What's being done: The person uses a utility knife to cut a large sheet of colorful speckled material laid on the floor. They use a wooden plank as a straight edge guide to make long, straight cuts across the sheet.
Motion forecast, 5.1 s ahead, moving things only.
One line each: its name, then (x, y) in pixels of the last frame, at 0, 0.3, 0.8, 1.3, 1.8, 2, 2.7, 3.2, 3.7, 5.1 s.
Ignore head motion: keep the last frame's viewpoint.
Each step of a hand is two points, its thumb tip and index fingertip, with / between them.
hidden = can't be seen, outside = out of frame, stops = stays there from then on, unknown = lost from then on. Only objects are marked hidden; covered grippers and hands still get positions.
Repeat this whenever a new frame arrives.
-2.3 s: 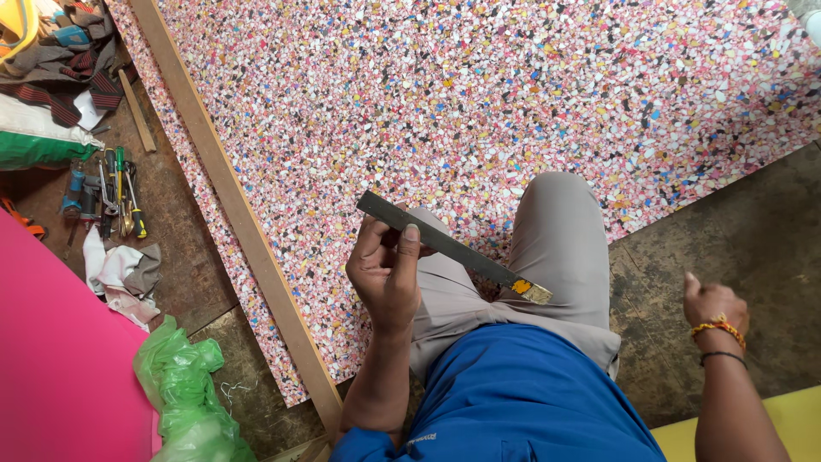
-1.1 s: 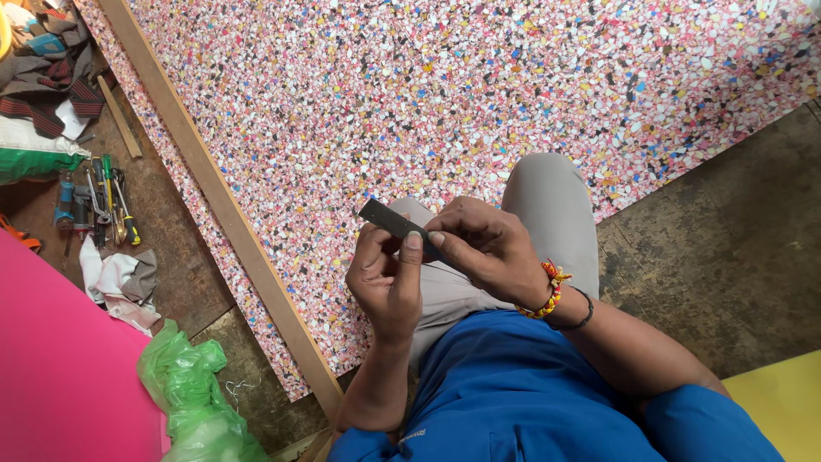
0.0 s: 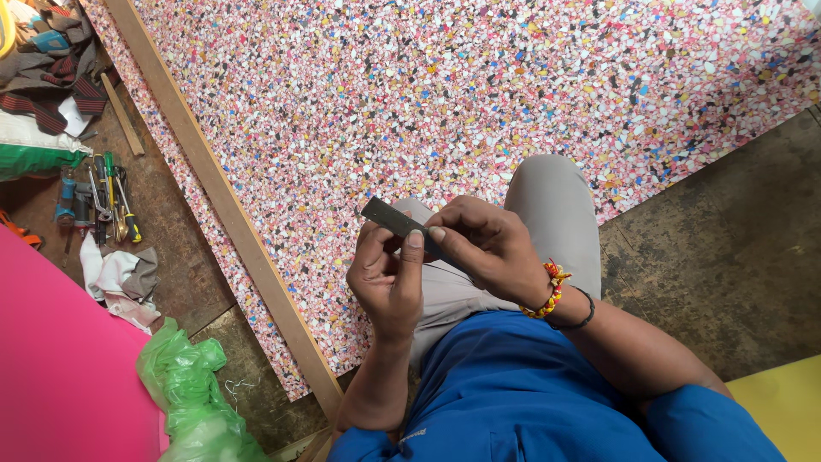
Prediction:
long dark metal knife blade with yellow end: (404, 226) (406, 225) (442, 247) (401, 223) (403, 229) (402, 229) (402, 230) (401, 231) (403, 230) (430, 243)
right hand: (438, 235)/(431, 233) (438, 230)/(436, 234) (459, 210)/(445, 196) (429, 230)/(417, 226) (427, 231)/(421, 232) (426, 231)/(423, 234) (429, 232)/(420, 234) (427, 234)/(418, 233) (425, 228)/(425, 232) (438, 220)/(429, 214)

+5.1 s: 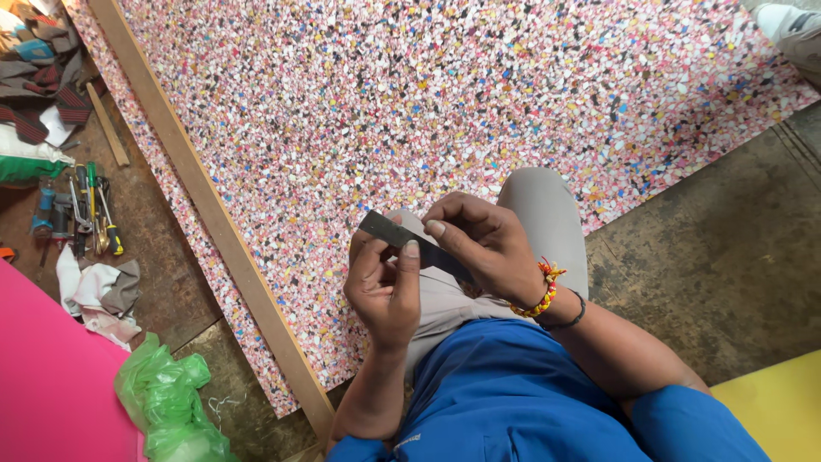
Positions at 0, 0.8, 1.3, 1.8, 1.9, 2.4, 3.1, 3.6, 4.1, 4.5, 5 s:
long dark metal knife blade with yellow end: (427, 253) (421, 238) (419, 234) (421, 231) (418, 230) (406, 229) (390, 208) (378, 216) (367, 221) (370, 233) (380, 237)
left hand: (412, 248)/(403, 227) (432, 252)/(422, 233) (432, 251)/(427, 233) (439, 250)/(425, 231) (438, 249)/(424, 231) (429, 247)/(421, 227) (395, 209)/(398, 202) (388, 208)/(388, 191) (357, 187)/(379, 182) (362, 228)/(365, 205) (377, 238)/(375, 206)
right hand: (435, 230)/(426, 225) (435, 232)/(432, 234) (441, 234)/(433, 236) (438, 227)/(436, 232) (437, 228)/(435, 233) (432, 234)/(427, 229) (435, 233)/(436, 224) (426, 248)/(424, 237) (420, 256)/(419, 247) stops

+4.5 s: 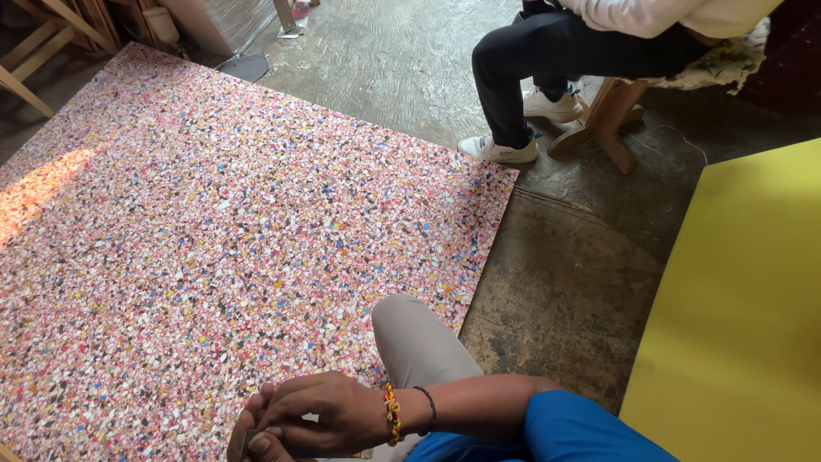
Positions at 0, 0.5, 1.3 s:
long dark metal knife blade with yellow end: (249, 441) (249, 439) (322, 447)

